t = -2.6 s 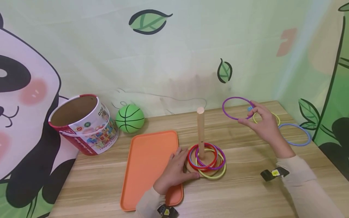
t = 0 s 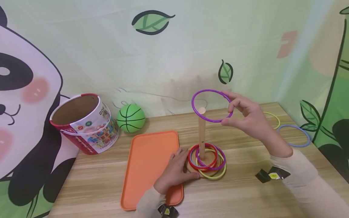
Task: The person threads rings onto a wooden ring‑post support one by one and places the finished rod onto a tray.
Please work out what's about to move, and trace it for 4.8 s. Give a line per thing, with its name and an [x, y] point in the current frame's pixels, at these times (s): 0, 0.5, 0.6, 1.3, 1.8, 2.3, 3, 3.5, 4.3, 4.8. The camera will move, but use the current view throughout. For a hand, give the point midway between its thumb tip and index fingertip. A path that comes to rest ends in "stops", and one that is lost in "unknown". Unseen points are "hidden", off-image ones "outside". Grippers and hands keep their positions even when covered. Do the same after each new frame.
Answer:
purple plastic ring: [212, 106] [209, 116] [209, 119] [206, 132] [204, 139] [204, 149] [204, 154] [204, 154] [198, 152] [198, 152]
right hand: [220, 117] [217, 127] [217, 129] [213, 140] [211, 147] [209, 153] [207, 158] [205, 153] [266, 129] [278, 136]

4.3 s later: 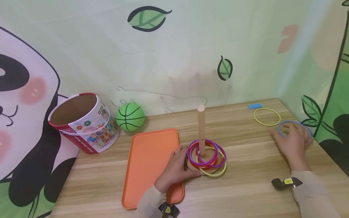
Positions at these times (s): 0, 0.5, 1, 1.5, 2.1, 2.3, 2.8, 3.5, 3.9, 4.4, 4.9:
blue plastic ring: [294, 131] [294, 132] [295, 131] [295, 129] [293, 128] [294, 127] [293, 124] [290, 118] [287, 113] [286, 108] [283, 106]
right hand: [266, 126] [278, 133] [281, 137] [282, 134] [281, 133] [281, 133] [281, 131] [280, 125] [279, 122] [279, 118] [276, 116]

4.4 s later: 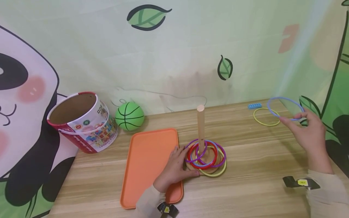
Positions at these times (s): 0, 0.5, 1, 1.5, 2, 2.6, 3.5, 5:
blue plastic ring: [286, 108] [283, 106] [275, 100] [271, 97] [264, 90] [259, 88] [251, 87] [217, 101]
right hand: [278, 118] [276, 116] [270, 111] [268, 107] [262, 102] [259, 101] [252, 101] [224, 115]

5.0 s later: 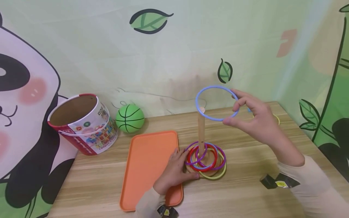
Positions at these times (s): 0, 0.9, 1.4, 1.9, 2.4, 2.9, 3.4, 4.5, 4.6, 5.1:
blue plastic ring: [217, 103] [207, 114] [205, 120] [205, 125] [204, 128] [204, 132] [204, 135] [203, 142] [202, 142] [202, 145]
right hand: [225, 117] [214, 129] [212, 132] [212, 136] [210, 139] [209, 142] [209, 144] [207, 148] stops

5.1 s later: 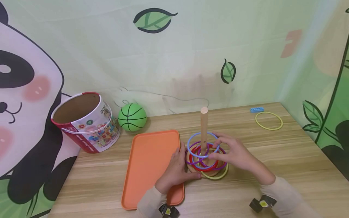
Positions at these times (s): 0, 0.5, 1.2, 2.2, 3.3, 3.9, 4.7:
blue plastic ring: [204, 145] [202, 148] [198, 151] stops
right hand: [207, 150] [205, 152] [201, 148] [227, 135] [263, 125] [262, 131] [262, 131]

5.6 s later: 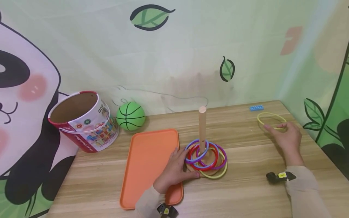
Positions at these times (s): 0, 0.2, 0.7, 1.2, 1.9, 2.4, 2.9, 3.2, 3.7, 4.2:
yellow plastic ring: [272, 121] [274, 119] [275, 113] [277, 105] [272, 100] [266, 99] [263, 95] [259, 94] [248, 92] [239, 91]
right hand: [262, 125] [264, 124] [265, 119] [268, 114] [267, 111] [263, 111] [260, 108] [257, 107] [249, 104] [241, 105]

